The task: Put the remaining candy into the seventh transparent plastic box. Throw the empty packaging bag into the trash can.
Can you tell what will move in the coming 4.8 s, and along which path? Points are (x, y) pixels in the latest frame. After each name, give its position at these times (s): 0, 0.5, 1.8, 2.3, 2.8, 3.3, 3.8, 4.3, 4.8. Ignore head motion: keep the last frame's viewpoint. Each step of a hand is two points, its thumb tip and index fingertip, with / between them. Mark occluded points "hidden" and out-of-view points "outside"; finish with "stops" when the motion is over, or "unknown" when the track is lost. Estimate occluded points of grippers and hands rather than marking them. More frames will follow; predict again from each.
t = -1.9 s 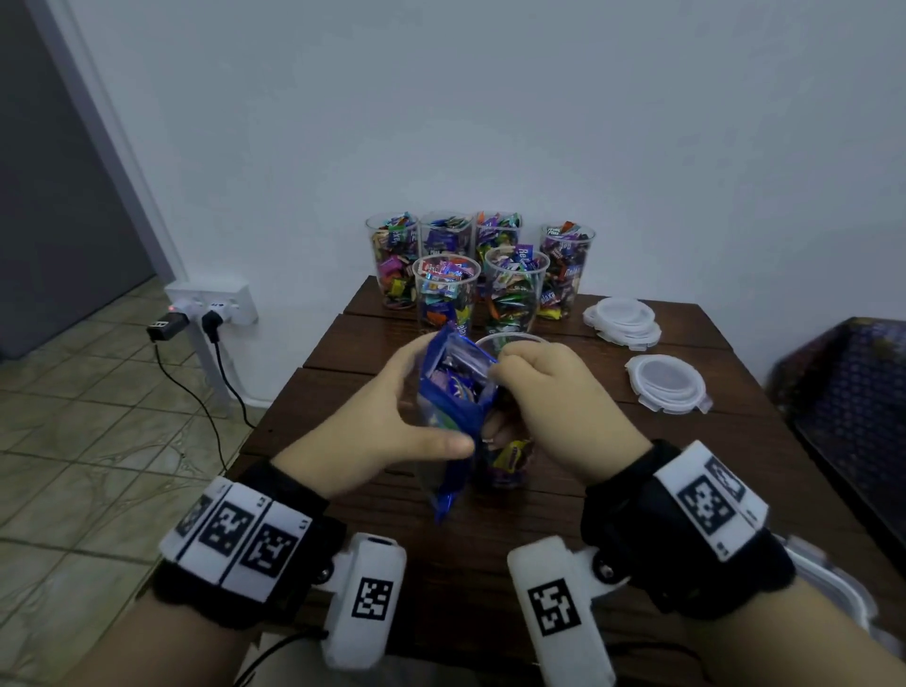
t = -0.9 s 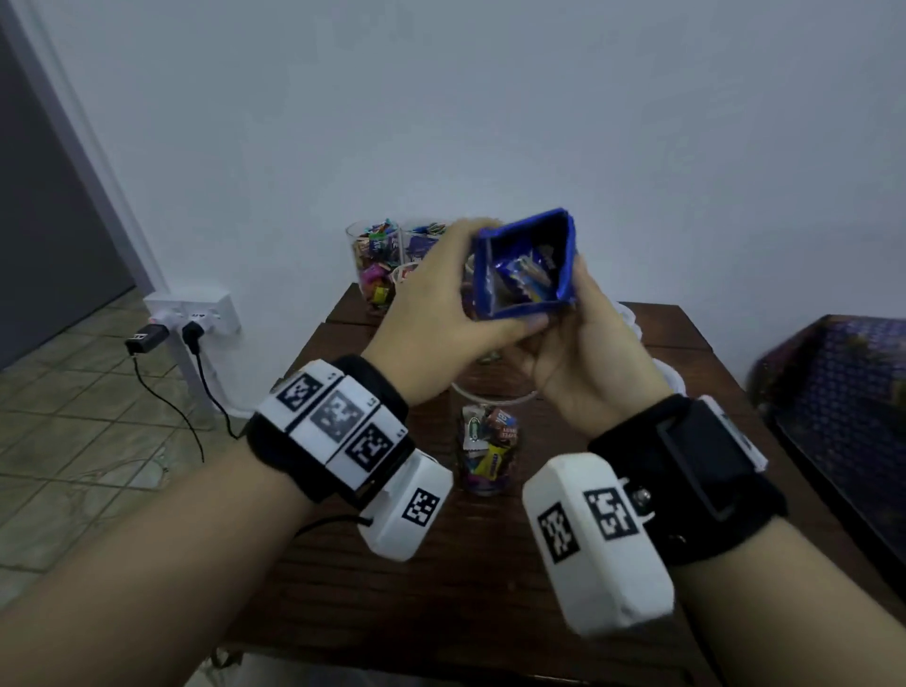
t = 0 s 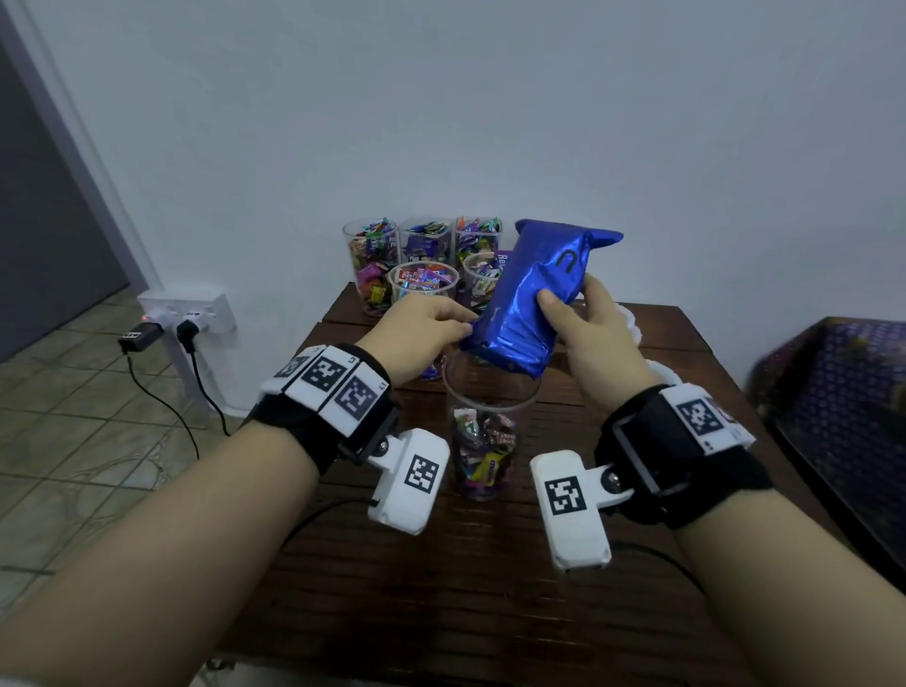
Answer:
blue foil candy bag: (535, 295) (516, 289) (506, 279) (504, 267) (536, 259) (780, 320) outside outside outside
left hand: (464, 323)/(479, 318) (457, 335)/(459, 336) (448, 337)/(453, 338) (433, 325)/(436, 325) (455, 318)/(458, 319) (664, 528)/(655, 479) (675, 591)/(646, 523) stops
right hand: (539, 293)/(543, 270) (515, 303)/(521, 253) (547, 335)/(549, 351) (557, 327)/(558, 340) (589, 327)/(586, 343) (785, 401)/(793, 415) outside outside outside

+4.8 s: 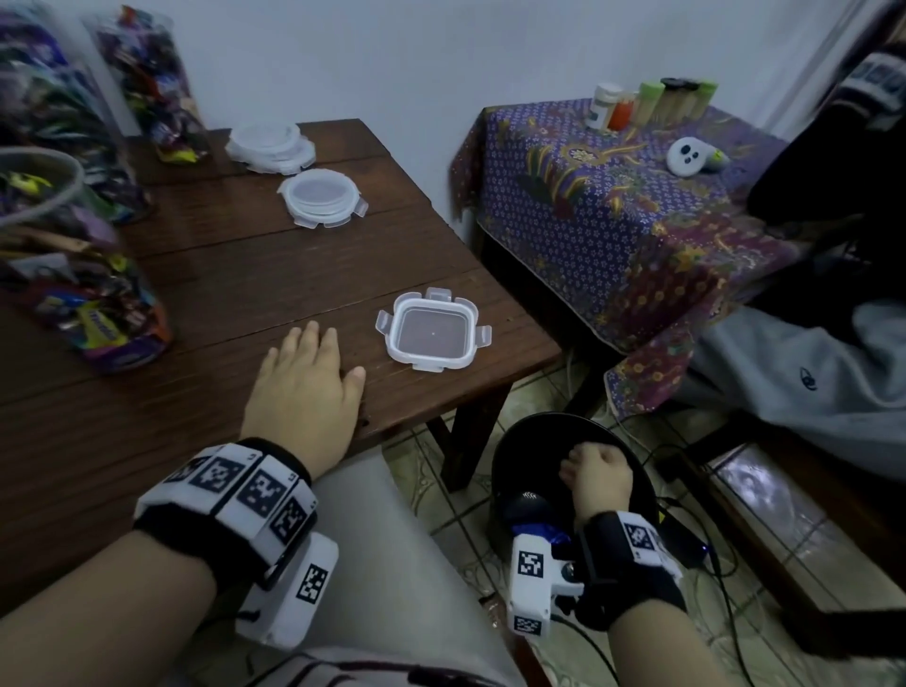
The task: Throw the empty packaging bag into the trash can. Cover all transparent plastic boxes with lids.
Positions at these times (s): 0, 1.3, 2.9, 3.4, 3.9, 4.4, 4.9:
large square clip lid: (433, 331) (288, 291) (179, 362) stops
round clip lid: (266, 136) (266, 136) hidden hidden (268, 183) (271, 214) (268, 232)
left hand: (355, 357)/(327, 320) (296, 360)/(258, 319) (237, 352)/(207, 314) (234, 352)/(207, 313) (236, 352)/(211, 315) (247, 356)/(208, 317) (245, 357)/(202, 316)
right hand: (579, 442)/(573, 443) (301, 283)/(296, 288) unknown

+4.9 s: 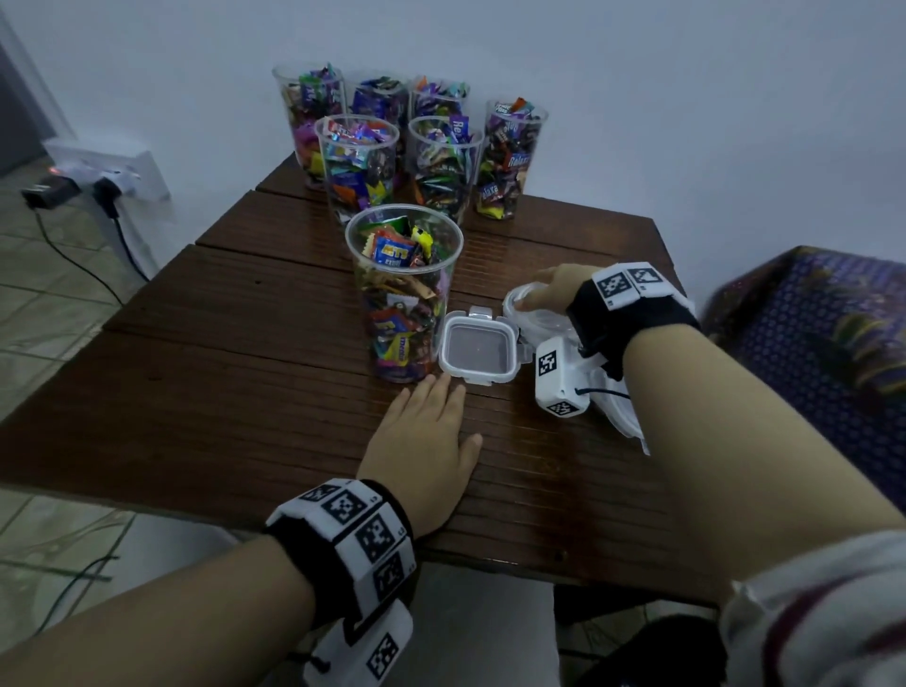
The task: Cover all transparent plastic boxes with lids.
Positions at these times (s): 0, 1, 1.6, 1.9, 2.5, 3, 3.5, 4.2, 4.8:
round clear candy container: (405, 295) (388, 295) (388, 308) (378, 302) (353, 284) (333, 252) (471, 161) (589, 178) (577, 123)
round clear candy container: (360, 167) (360, 167) (360, 167) (360, 167) (360, 167) (360, 167) (360, 167) (359, 180) (369, 202)
round clip lid: (532, 303) (514, 277) (385, 213) (376, 215) (372, 223) (377, 226) (515, 138) (624, 155) (630, 151)
left hand: (480, 423)/(462, 366) (422, 298)/(347, 197) (429, 292)/(376, 210) (434, 296)/(378, 214) (427, 302)/(394, 217) (417, 305)/(394, 220) (359, 208)/(296, 158) (384, 174)/(332, 137) (396, 201)/(351, 159)
right hand: (511, 304)/(536, 285) (481, 291)/(524, 237) (365, 246)/(380, 156) (351, 243)/(378, 168) (354, 279)/(387, 179) (353, 280)/(395, 182) (480, 170)/(532, 133) (590, 163)/(644, 167) (501, 297)/(516, 240)

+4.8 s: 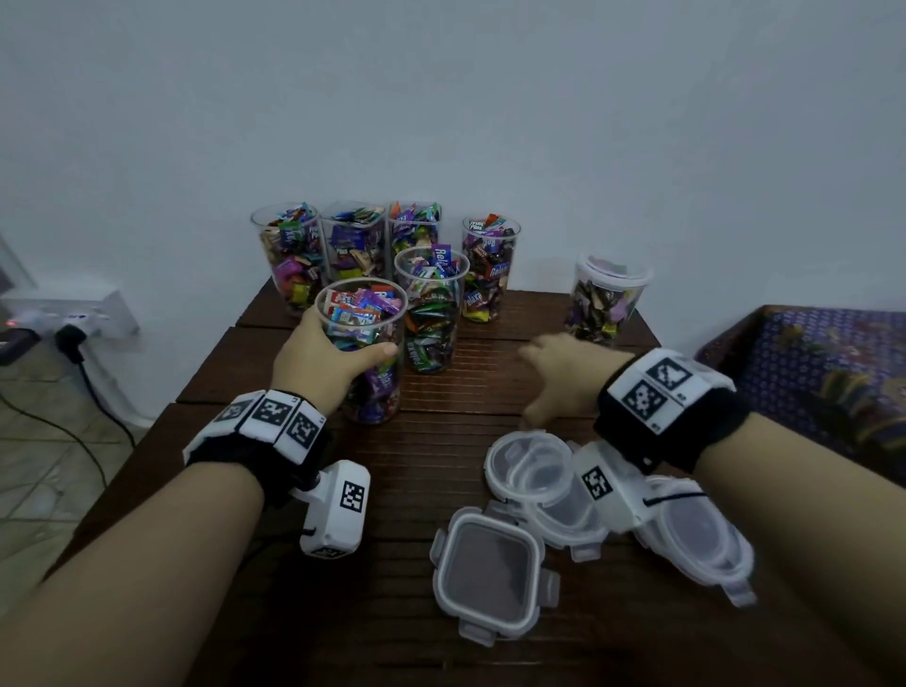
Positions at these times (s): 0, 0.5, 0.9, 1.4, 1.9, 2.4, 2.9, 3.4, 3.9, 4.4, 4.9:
round clear candy container: (365, 348) (393, 388) (414, 418) (427, 454) (423, 456) (421, 465) (428, 458) (585, 363) (655, 369) (683, 357) (683, 357)
round clear candy container: (430, 307) (430, 307) (430, 307) (430, 307) (430, 307) (430, 307) (430, 307) (430, 307) (433, 304) (438, 308) (443, 339)
round clip lid: (528, 466) (520, 474) (528, 399) (434, 357) (432, 368) (434, 373) (440, 373) (594, 305) (674, 316) (683, 321) (683, 321)
left hand: (394, 345)/(341, 304) (427, 388)/(377, 330) (452, 417)/(404, 353) (476, 439)/(431, 358) (472, 439)/(430, 362) (474, 447)/(433, 361) (473, 442)/(439, 356) (428, 329)/(375, 295) (454, 303)/(387, 270) (463, 312)/(409, 288) (468, 344)/(422, 314)
right hand: (515, 428)/(516, 359) (516, 518)/(505, 436) (507, 443)/(513, 362) (417, 411)/(418, 327) (415, 410)/(425, 329) (418, 422)/(433, 341) (410, 415)/(442, 321) (566, 330)/(616, 270) (639, 327)/(696, 291) (580, 408)/(602, 342) (544, 534)/(561, 468)

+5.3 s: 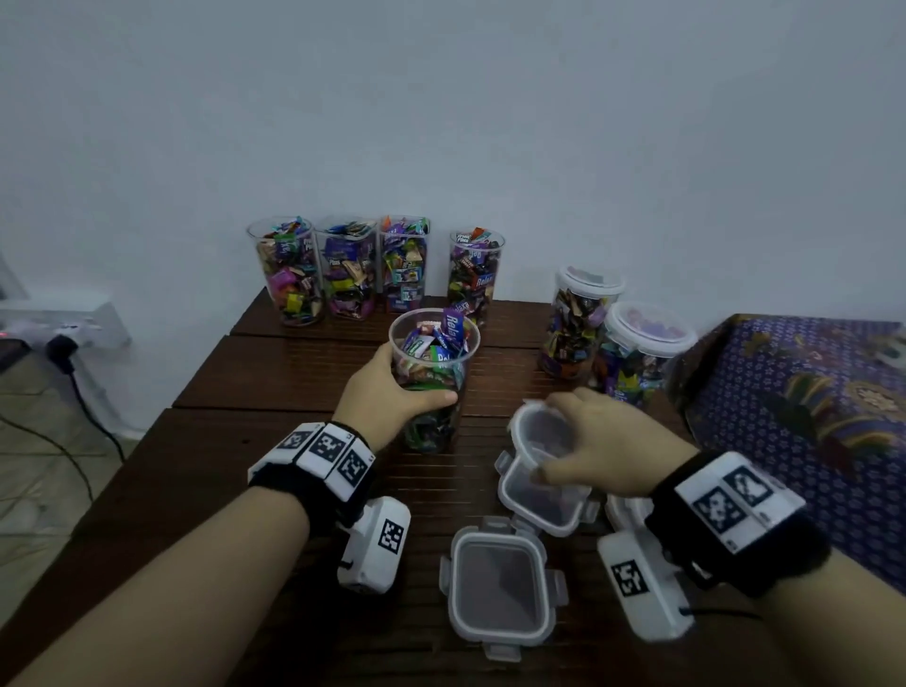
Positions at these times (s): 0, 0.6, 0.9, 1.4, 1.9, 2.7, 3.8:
round clear candy container: (432, 380) (446, 438) (442, 443) (442, 446) (446, 438) (498, 341) (528, 274)
round clip lid: (545, 436) (452, 364) (450, 370) (458, 376) (458, 379) (502, 313) (507, 295)
left hand: (456, 393)/(416, 346) (477, 437)/(444, 375) (478, 440)/(447, 378) (472, 456)/(453, 385) (464, 459)/(455, 387) (427, 324)/(418, 323) (490, 277)/(455, 257)
right hand: (522, 471)/(535, 401) (428, 397)/(451, 339) (424, 402)/(452, 348) (469, 430)/(454, 341) (460, 436)/(452, 358) (481, 342)/(514, 304) (481, 316)/(513, 292)

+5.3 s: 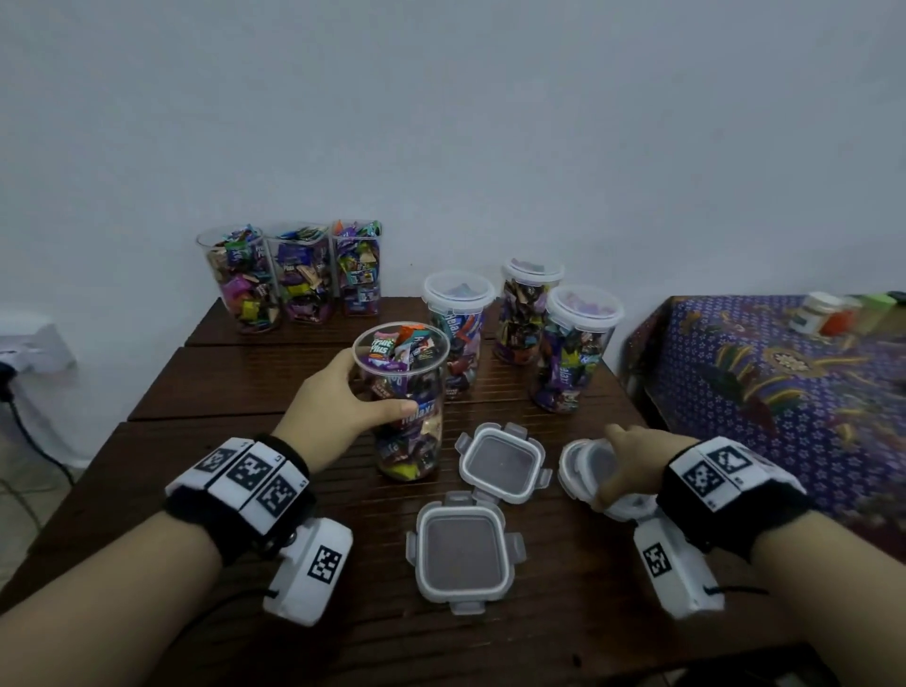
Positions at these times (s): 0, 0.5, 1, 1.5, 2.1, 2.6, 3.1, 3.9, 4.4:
round clear candy container: (405, 401) (406, 410) (400, 414) (399, 415) (396, 412) (404, 408) (358, 342) (403, 303) (394, 297)
round clip lid: (612, 470) (495, 358) (390, 353) (385, 355) (393, 354) (405, 351) (358, 293) (403, 258) (395, 257)
round clip lid: (586, 473) (586, 473) (586, 473) (586, 473) (586, 473) (586, 473) (597, 467) (562, 430) (429, 388)
left hand: (422, 410)/(389, 352) (417, 423)/(391, 358) (427, 421)/(392, 358) (423, 425)/(393, 355) (415, 427)/(396, 350) (416, 422)/(394, 351) (371, 344)/(335, 303) (408, 307)/(371, 278) (256, 276)/(189, 268)
right hand: (588, 507)/(604, 441) (473, 405)/(470, 327) (387, 396)/(384, 330) (358, 391)/(391, 354) (438, 392)/(420, 339) (437, 382)/(430, 332) (577, 469)/(569, 412) (541, 467)/(536, 393) (416, 438)/(404, 364)

